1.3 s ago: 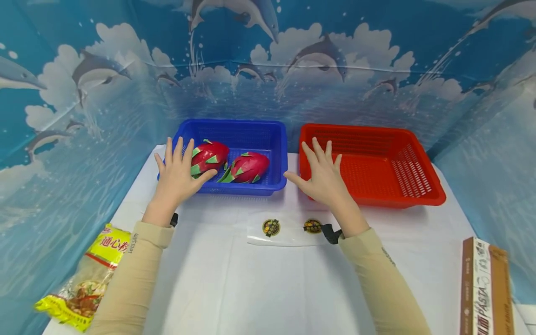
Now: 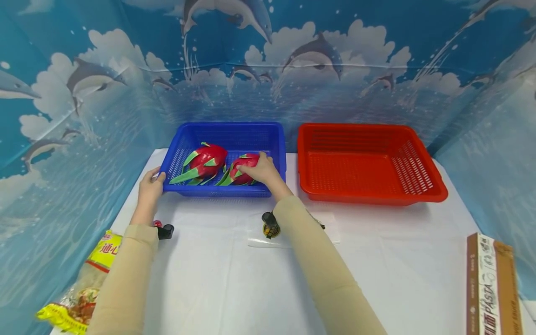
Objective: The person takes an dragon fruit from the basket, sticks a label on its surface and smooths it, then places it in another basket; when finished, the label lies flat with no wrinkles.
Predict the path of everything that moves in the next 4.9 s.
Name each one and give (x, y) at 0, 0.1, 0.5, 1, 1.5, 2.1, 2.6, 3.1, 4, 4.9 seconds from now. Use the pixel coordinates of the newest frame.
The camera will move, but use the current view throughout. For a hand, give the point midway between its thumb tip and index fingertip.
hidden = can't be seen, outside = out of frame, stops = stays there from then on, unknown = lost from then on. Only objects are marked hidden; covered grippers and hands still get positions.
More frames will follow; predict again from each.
pink dragon fruit with green leaves: (245, 168) (245, 168) (245, 168) (247, 168) (247, 151) (268, 177) (290, 247) (297, 266) stops
left hand: (168, 169) (168, 170) (169, 168) (168, 170) (168, 170) (167, 171) (167, 170) (167, 170) (182, 170) (299, 264)
right hand: (259, 158) (261, 159) (261, 159) (264, 159) (262, 142) (286, 166) (309, 238) (318, 260) (319, 262) (320, 265)

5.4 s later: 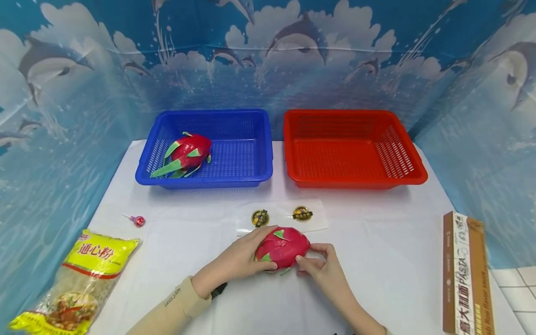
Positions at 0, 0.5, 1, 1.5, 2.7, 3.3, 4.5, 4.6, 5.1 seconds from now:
round black and gold label: (302, 213) (302, 213) (302, 214) (301, 215) (295, 241) (293, 247) stops
left hand: (286, 246) (286, 246) (287, 246) (287, 246) (286, 246) (285, 245) (292, 237) stops
right hand: (311, 252) (321, 216) (309, 206) (309, 211) (304, 232) (298, 241) stops

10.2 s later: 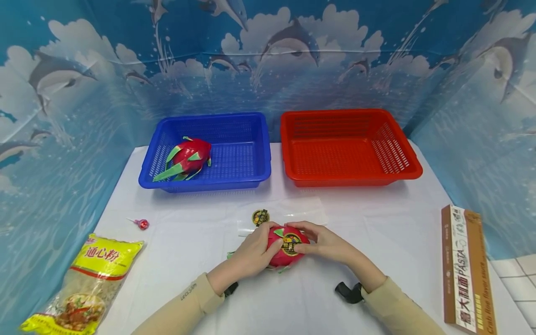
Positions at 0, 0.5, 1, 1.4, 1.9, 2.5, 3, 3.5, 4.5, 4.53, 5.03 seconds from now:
pink dragon fruit with green leaves: (283, 246) (283, 245) (282, 246) (282, 245) (284, 247) (284, 246) (284, 246) (291, 233) (326, 114) (328, 114) (340, 139)
round black and gold label: (291, 245) (291, 243) (291, 244) (292, 244) (292, 247) (292, 246) (292, 246) (298, 231) (332, 110) (335, 111) (346, 143)
left hand: (289, 232) (291, 237) (291, 239) (292, 240) (291, 243) (291, 243) (291, 243) (297, 229) (332, 113) (334, 114) (346, 139)
right hand: (298, 237) (297, 236) (298, 240) (300, 240) (378, 174) (430, 148) (423, 155) stops

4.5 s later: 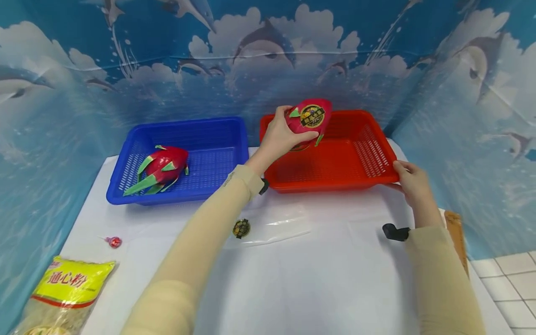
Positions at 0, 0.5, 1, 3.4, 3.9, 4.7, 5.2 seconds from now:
pink dragon fruit with green leaves: (305, 119) (319, 144) (319, 168) stops
round black and gold label: (312, 116) (326, 148) (326, 175) (334, 162) stops
left hand: (311, 119) (326, 143) (327, 165) (157, 155) (120, 172) stops

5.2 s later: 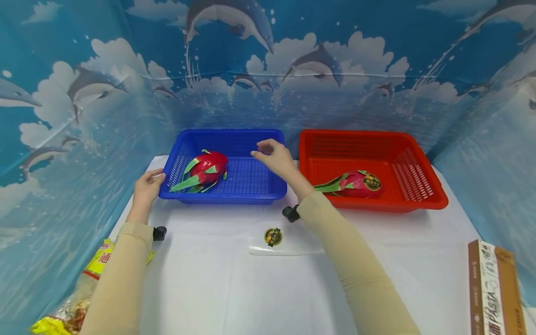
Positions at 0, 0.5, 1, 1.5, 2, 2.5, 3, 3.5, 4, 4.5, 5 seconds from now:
red dragon fruit with green leaves: (208, 169) (208, 169) (208, 169) (209, 170) (209, 170) (217, 157) (237, 149) (281, 218) (296, 266) (301, 288) (298, 291)
right hand: (264, 149) (232, 156) (227, 160) (224, 162) (224, 165) (232, 154) (257, 146) (302, 204) (307, 248) (306, 270) (302, 274)

